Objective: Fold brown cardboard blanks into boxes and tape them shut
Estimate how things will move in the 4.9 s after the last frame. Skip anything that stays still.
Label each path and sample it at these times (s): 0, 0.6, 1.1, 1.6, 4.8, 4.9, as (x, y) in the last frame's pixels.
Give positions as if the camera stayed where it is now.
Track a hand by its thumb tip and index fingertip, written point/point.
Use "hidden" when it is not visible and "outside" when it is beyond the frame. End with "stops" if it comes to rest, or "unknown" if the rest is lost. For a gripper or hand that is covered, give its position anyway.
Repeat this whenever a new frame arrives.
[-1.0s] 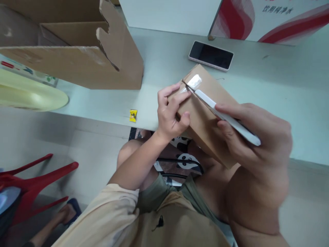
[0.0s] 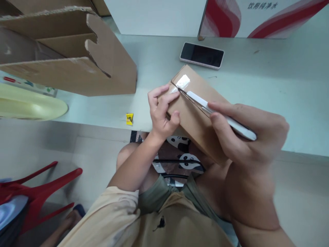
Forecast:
small brown cardboard box: (200, 115) (200, 116) (206, 115) (193, 84) (180, 106) (186, 101)
white utility knife: (218, 115) (227, 118) (324, 81) hidden (234, 101) (234, 101)
left hand: (180, 119)/(177, 94) (179, 118)/(178, 95) (164, 111)/(164, 81) (145, 90)/(144, 83) (133, 84)/(130, 81) (135, 85)/(132, 79)
right hand: (213, 114)/(203, 110) (222, 113)/(210, 112) (289, 128)/(280, 94) unknown

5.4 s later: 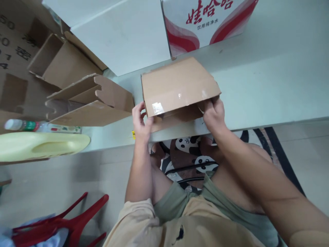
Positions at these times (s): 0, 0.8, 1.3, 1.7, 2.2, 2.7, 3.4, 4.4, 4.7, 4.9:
small brown cardboard box: (179, 91) (152, 89) (159, 93) (174, 91) (182, 91) (176, 100) (219, 99) (238, 3) (238, 3) hidden
left hand: (153, 116)/(143, 103) (127, 108)/(131, 104) (130, 109)/(137, 107) (142, 111)/(139, 101) (146, 110)/(138, 103) (136, 123)/(133, 110) (142, 100)/(149, 109) (131, 101)/(138, 112) (85, 123)/(108, 131) (73, 131)/(97, 135)
right hand: (206, 96)/(201, 88) (177, 122)/(171, 104) (201, 96)/(206, 81) (205, 90)/(208, 82) (212, 106)/(207, 96) (205, 112)/(207, 97) (271, 103)/(265, 107) (210, 93)/(204, 84) (149, 100)/(143, 96) (111, 112)/(97, 97)

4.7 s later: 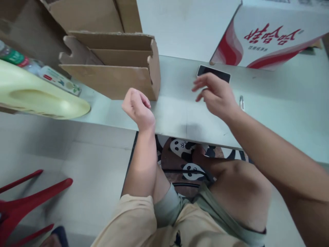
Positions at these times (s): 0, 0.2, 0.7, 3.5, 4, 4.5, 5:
small brown cardboard box: (114, 67) (114, 67) (183, 83) (219, 101) (200, 82) (210, 85) (207, 92)
left hand: (132, 84)/(145, 106) (108, 88)/(129, 105) (111, 86)/(122, 85) (201, 105)/(200, 90) (173, 88)/(170, 79) (188, 97)/(189, 98) (191, 108)/(190, 111)
right hand: (198, 91)/(192, 84) (152, 86)/(147, 62) (211, 99)/(211, 89) (253, 106)/(248, 98) (248, 103)/(237, 89) (254, 108)/(251, 86) (249, 106)/(238, 96)

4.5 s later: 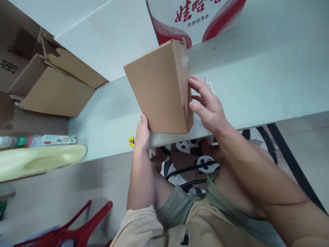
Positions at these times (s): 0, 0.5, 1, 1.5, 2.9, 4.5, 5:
white utility knife: (210, 86) (210, 86) (210, 86) (208, 90) (147, 120) (188, 100) (192, 104)
small brown cardboard box: (162, 88) (165, 94) (149, 118) (151, 118) (147, 120) (147, 121) (145, 116)
left hand: (141, 113)/(152, 108) (156, 116)/(162, 117) (137, 125)/(138, 109) (134, 125)/(138, 108) (138, 130)/(144, 109) (134, 126)/(143, 111) (127, 127)/(136, 113)
right hand: (188, 104)/(185, 78) (185, 103)/(177, 94) (172, 124)/(162, 124) (203, 102)/(204, 94) (136, 131)/(150, 120) (173, 119)/(172, 113) (195, 113)/(193, 111)

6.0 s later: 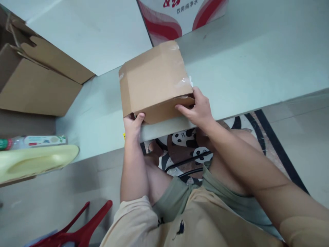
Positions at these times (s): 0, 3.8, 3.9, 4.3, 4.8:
small brown cardboard box: (155, 82) outside outside outside outside
left hand: (143, 113)/(140, 109) (136, 96)/(146, 98) (135, 95)/(145, 98) (127, 97)/(139, 101) (85, 121)/(94, 120)
right hand: (176, 106)/(183, 97) outside unknown

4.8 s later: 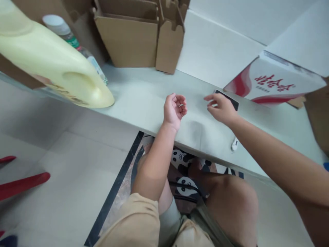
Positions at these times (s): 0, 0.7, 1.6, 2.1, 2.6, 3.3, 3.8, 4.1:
small brown cardboard box: (170, 40) (171, 37) (225, 110) (226, 114) (214, 102) (226, 96) (230, 110) (216, 113)
left hand: (174, 92)/(183, 98) (159, 88)/(165, 96) (211, 104)/(212, 103) (222, 111)/(215, 89) (197, 96)/(198, 90) (216, 112)/(210, 111) (215, 116)/(209, 103) (227, 127)/(228, 114)
right hand: (209, 108)/(204, 100) (177, 52)/(176, 50) (261, 125)/(244, 114) (252, 121)/(268, 107) (252, 121)/(248, 111) (261, 128)/(254, 115) (256, 125)/(248, 120) (261, 125)/(248, 122)

